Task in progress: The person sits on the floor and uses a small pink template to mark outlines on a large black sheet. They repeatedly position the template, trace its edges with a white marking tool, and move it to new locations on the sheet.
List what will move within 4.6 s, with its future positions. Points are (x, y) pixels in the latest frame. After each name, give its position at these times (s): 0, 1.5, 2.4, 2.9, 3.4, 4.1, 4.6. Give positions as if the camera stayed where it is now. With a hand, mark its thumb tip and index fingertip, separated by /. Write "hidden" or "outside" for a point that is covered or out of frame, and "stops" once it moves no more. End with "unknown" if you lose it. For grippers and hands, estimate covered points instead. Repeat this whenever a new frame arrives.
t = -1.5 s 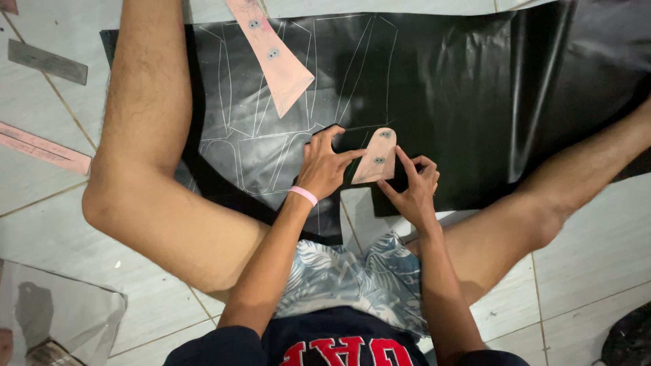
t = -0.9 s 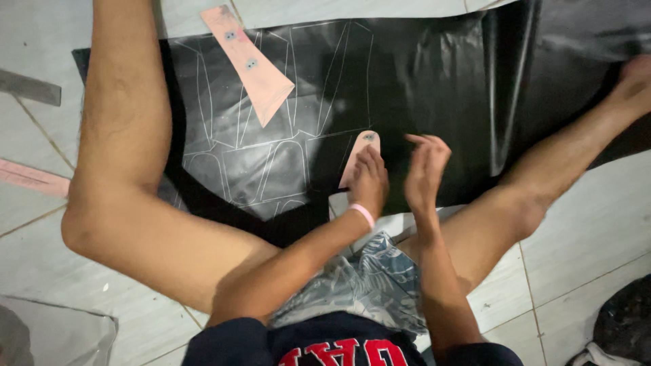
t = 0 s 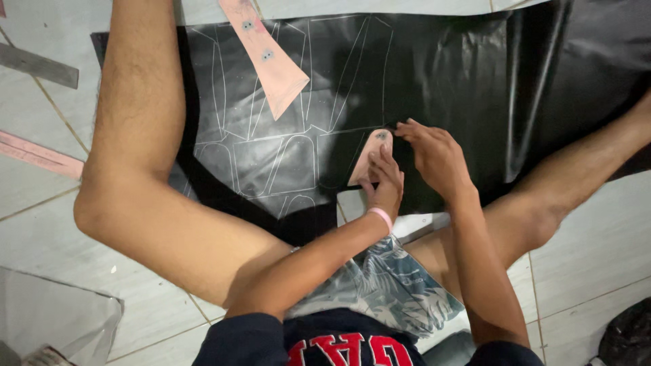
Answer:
small rounded pink template: (373, 159) (373, 159) (373, 159) (373, 159) (355, 168) (316, 200) (284, 229)
large black sheet: (434, 114) (434, 114) (434, 114) (434, 114) (434, 114) (404, 175) (418, 189)
thin white marking pen: (397, 130) (394, 165) (384, 133) (383, 128) hidden hidden hidden
left hand: (363, 180)/(384, 163) (353, 169)/(362, 167) (347, 177)/(362, 171) (354, 175)/(365, 172) (343, 173)/(368, 161) (315, 217)/(323, 186) (270, 163)/(265, 137)
right hand: (411, 147)/(401, 138) (412, 175)/(404, 168) (408, 134)/(400, 131) (397, 131)/(387, 129) (426, 151)/(426, 146) (385, 199)/(400, 170) (420, 220)/(422, 199)

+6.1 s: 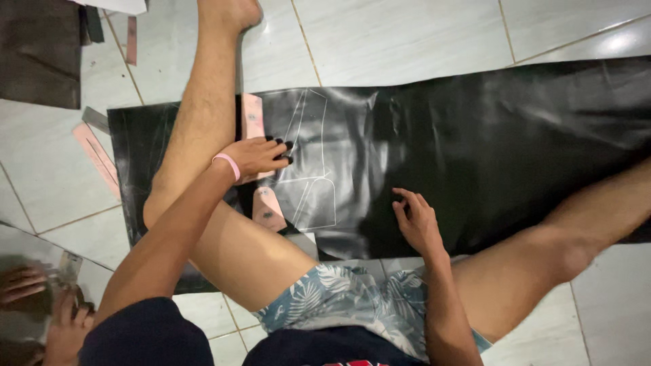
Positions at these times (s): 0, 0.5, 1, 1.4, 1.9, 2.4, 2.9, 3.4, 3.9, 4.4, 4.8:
long flared pink template: (253, 137) (268, 125) (364, 138) (341, 113) (327, 108) stops
left hand: (266, 162)/(283, 157) (260, 156)/(288, 135) (369, 138)/(350, 106) (320, 142)/(319, 115) (323, 151)/(326, 115) (323, 151)/(326, 110) stops
right hand: (396, 204)/(396, 189) (395, 199)/(396, 186) (373, 191)/(386, 165) (343, 171)/(365, 133) (337, 170)/(352, 129) (335, 168)/(351, 128) stops

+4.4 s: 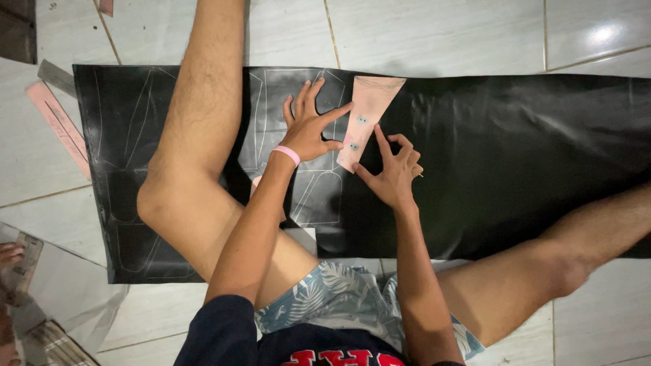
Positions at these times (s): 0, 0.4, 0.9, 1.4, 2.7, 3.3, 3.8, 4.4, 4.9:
long flared pink template: (365, 116) (366, 116) (365, 115) (349, 124) (349, 124) (349, 124) (349, 124) (349, 124) (345, 130)
thin white marking pen: (421, 175) (421, 175) (421, 175) hidden (406, 94) (325, 175) (345, 157) (354, 131) (389, 152)
left hand: (343, 153)/(352, 110) (342, 153)/(352, 109) (342, 156)/(351, 109) (355, 141)/(360, 119) (360, 143)/(361, 130) (327, 150)/(349, 117) (329, 153)/(350, 115) (326, 154)/(348, 113) (326, 146)/(351, 143)
right hand: (354, 169)/(378, 130) (353, 170)/(378, 130) (354, 168)/(376, 130) (396, 123)/(395, 110) (425, 101)/(415, 90) (346, 195)/(334, 185) (363, 160)/(356, 157) (372, 132)/(365, 129) (416, 151)/(403, 148)

